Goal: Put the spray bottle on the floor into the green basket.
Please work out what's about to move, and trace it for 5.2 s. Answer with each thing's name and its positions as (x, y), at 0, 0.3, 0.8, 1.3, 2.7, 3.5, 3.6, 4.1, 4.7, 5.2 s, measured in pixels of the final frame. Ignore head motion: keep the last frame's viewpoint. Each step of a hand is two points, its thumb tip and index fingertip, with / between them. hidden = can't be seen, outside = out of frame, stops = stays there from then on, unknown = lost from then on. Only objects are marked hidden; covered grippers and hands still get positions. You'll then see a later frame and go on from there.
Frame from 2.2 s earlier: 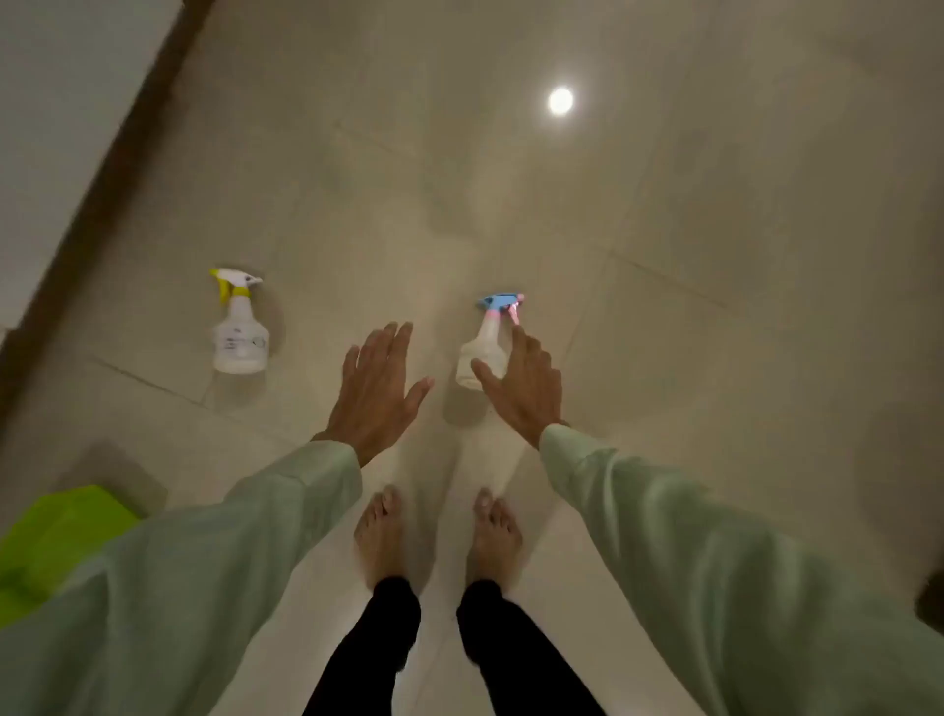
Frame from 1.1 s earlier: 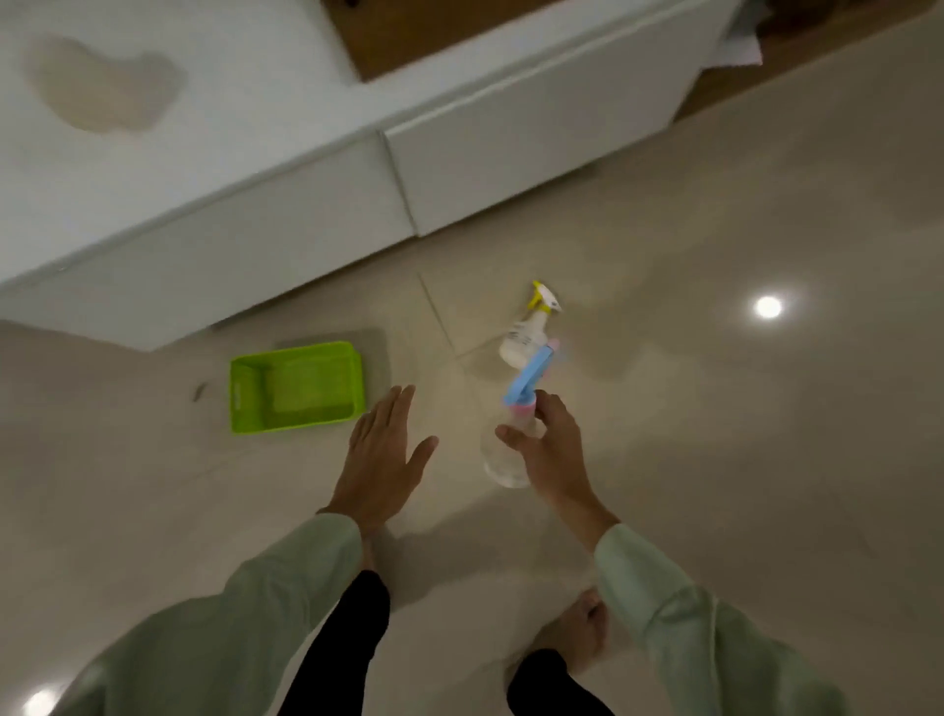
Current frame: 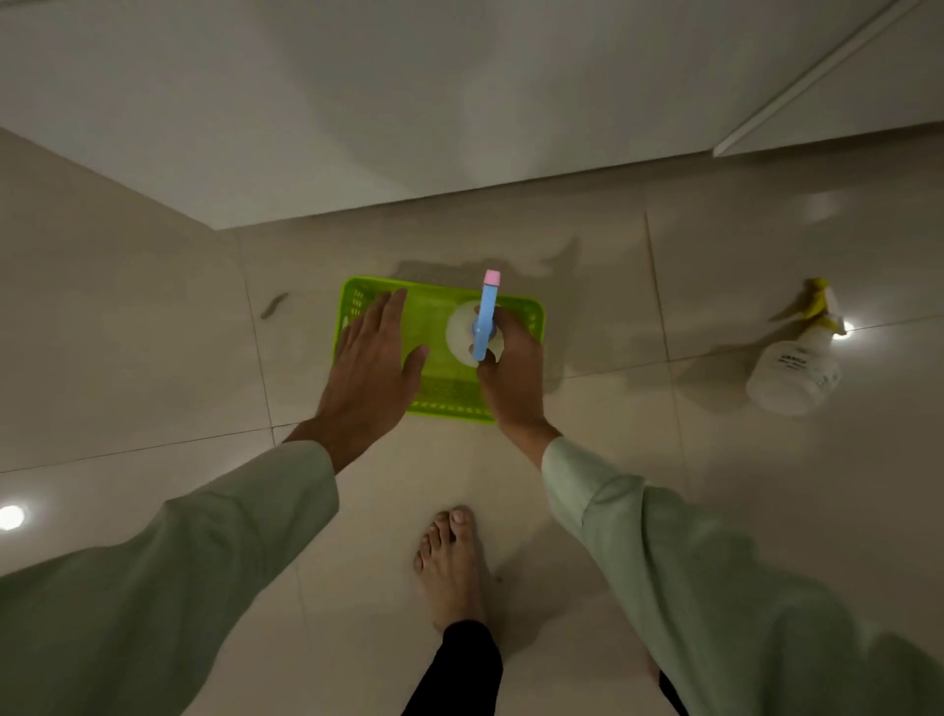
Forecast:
spray bottle with yellow and white trigger: (801, 360) (801, 360) (801, 360) (801, 359) (387, 297) (392, 332) stops
left hand: (421, 347)/(394, 290) (434, 344)/(422, 274) (852, 355)/(850, 268) (799, 330)/(794, 280) (228, 325)/(206, 224) (300, 308)/(293, 242) (296, 310)/(289, 243) (228, 287)/(223, 177) unknown
right hand: (485, 357)/(476, 326) (518, 352)/(540, 312) (892, 383)/outside (822, 325)/(819, 327) (353, 292)/(383, 248) (378, 347)/(390, 321) (383, 349)/(392, 320) (378, 333)/(393, 264) unknown

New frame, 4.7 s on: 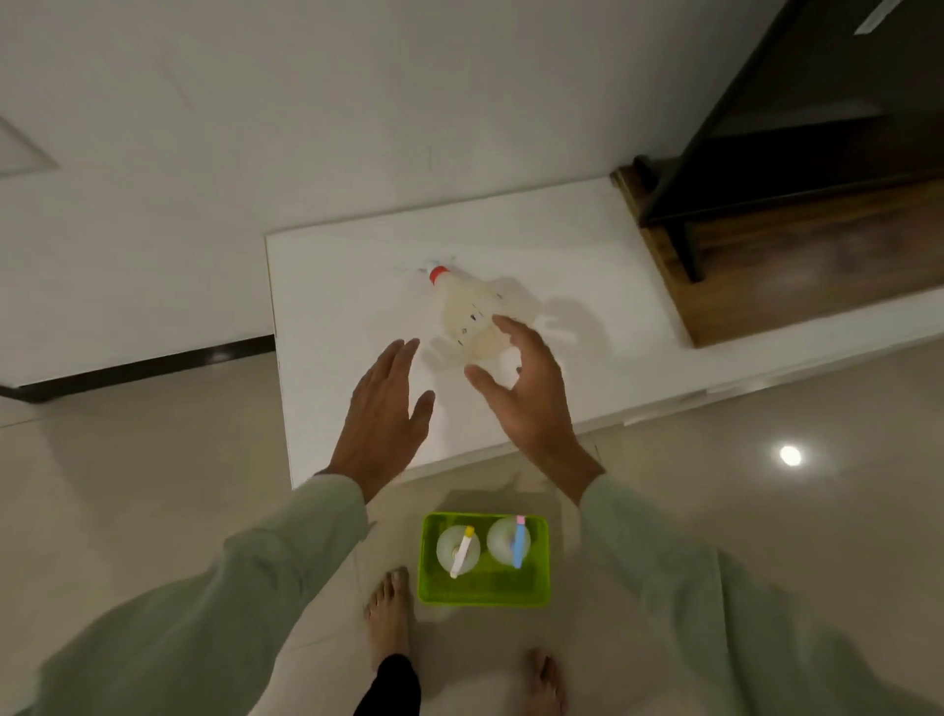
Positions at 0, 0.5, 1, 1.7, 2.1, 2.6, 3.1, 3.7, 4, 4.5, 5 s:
spray bottle with red collar and white trigger: (466, 307) (434, 277) (471, 336) (542, 591) (504, 593) (489, 570) (480, 578) stops
left hand: (427, 392)/(412, 339) (386, 298)/(376, 258) (384, 349)/(379, 311) (474, 577)/(464, 527) (452, 591)/(447, 553) (457, 572)/(450, 537) (463, 563)/(456, 536) (456, 554)/(450, 529) (457, 541)/(447, 534) (453, 540)/(442, 544) (467, 545)/(446, 534)
right hand: (470, 367)/(498, 320) (429, 281)/(455, 257) (441, 330)/(467, 319) (522, 582)/(546, 553) (489, 588)/(517, 578) (478, 566)/(498, 560) (470, 584)/(487, 579) (503, 615)/(508, 582) (524, 557)/(538, 544) (517, 541)/(529, 541) (513, 546)/(536, 534)

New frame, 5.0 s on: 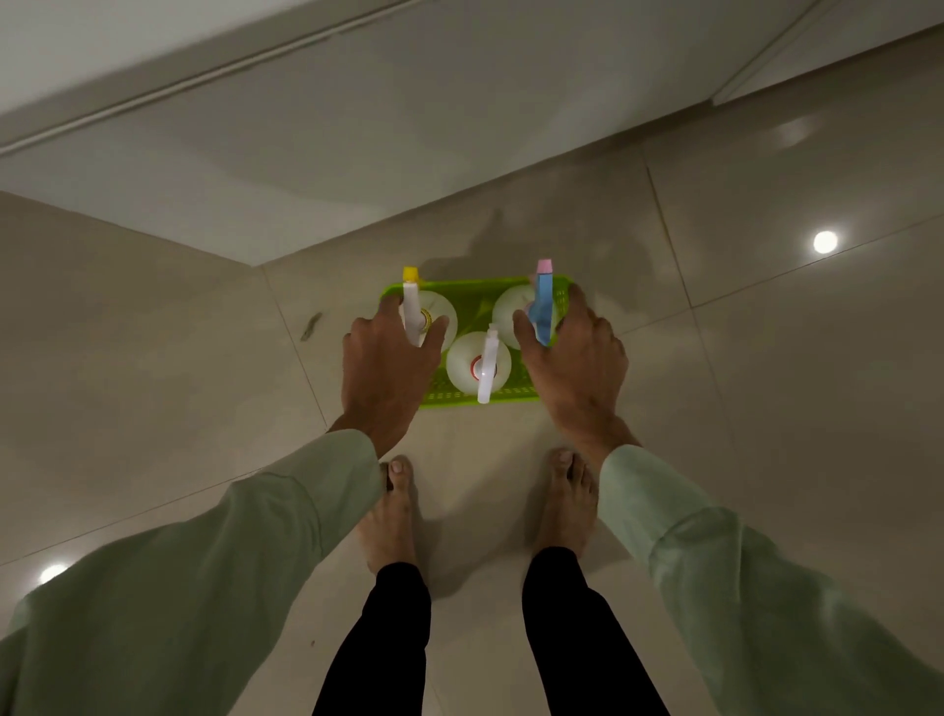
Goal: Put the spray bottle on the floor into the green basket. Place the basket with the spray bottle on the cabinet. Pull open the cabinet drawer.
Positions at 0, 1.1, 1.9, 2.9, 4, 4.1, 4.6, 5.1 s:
spray bottle with blue and pink trigger: (528, 313) (529, 314) (545, 305) outside outside stops
spray bottle with yellow and white trigger: (425, 316) (422, 320) (417, 312) outside outside stops
spray bottle with red collar and white trigger: (479, 365) (479, 365) (484, 363) outside outside stops
green plastic basket: (479, 341) (479, 341) (488, 338) outside outside stops
white cabinet drawer: (443, 111) (443, 111) (443, 111) (443, 111) (443, 111) (443, 111) (456, 119) (557, 88)
left hand: (444, 311)/(408, 302) (389, 347)/(372, 330) (375, 365)/(374, 317) unknown
right hand: (524, 309)/(562, 290) (583, 348)/(588, 349) (592, 359)/(581, 335) outside (573, 156)/(544, 187) (539, 170)/(509, 202) (572, 135)/(499, 155) (607, 236)/(585, 166)

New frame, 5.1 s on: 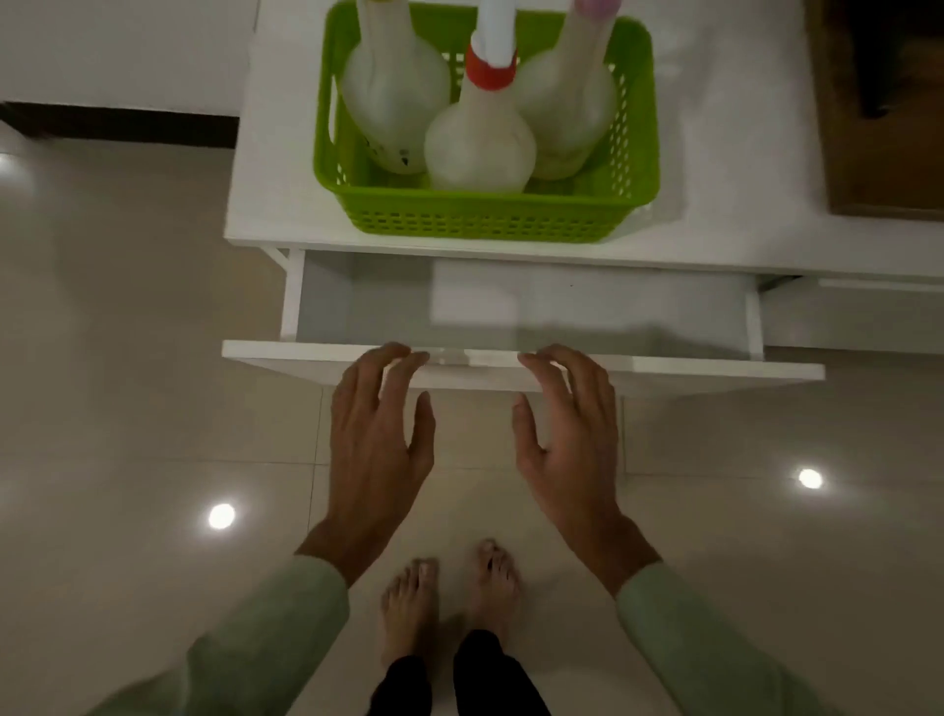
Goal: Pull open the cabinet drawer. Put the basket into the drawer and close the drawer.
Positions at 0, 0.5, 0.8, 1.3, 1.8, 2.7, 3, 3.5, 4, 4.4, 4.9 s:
spray bottle with blue and pink trigger: (571, 89) (571, 89) (571, 89) (571, 89) (569, 93) (615, 353) (581, 364) (559, 385) (564, 393) stops
spray bottle with yellow and white trigger: (395, 81) (395, 81) (395, 81) (395, 81) (400, 94) (440, 343) (450, 352) (455, 378) (458, 391) stops
spray bottle with red collar and white trigger: (482, 118) (482, 118) (482, 118) (482, 118) (484, 141) (530, 428) (514, 415) (507, 426) (511, 439) stops
green plastic basket: (485, 130) (485, 130) (485, 130) (485, 130) (483, 150) (530, 396) (516, 392) (508, 414) (515, 420) stops
white cabinet drawer: (524, 322) (521, 360) (522, 393) (518, 404) (518, 404) (518, 404) (518, 404) (518, 404) (518, 404) (526, 403) (524, 350)
left hand: (423, 401)/(420, 357) (409, 472)/(420, 429) (391, 538)/(417, 500) (406, 394)/(397, 346) (354, 152)/(338, 96) (376, 421)/(383, 371) (403, 408)/(407, 379) (424, 425)/(414, 393) (416, 446)/(388, 397) (490, 566)/(495, 516) (476, 441)/(477, 368)
right hand: (525, 395)/(525, 360) (538, 478)/(520, 435) (541, 550)/(519, 500) (575, 400)/(581, 352) (614, 153)/(627, 130) (679, 438)/(667, 406) (624, 423)/(619, 406) (599, 428)/(591, 412) (600, 451)/(616, 417) (588, 552)/(573, 511) (620, 459)/(584, 404)

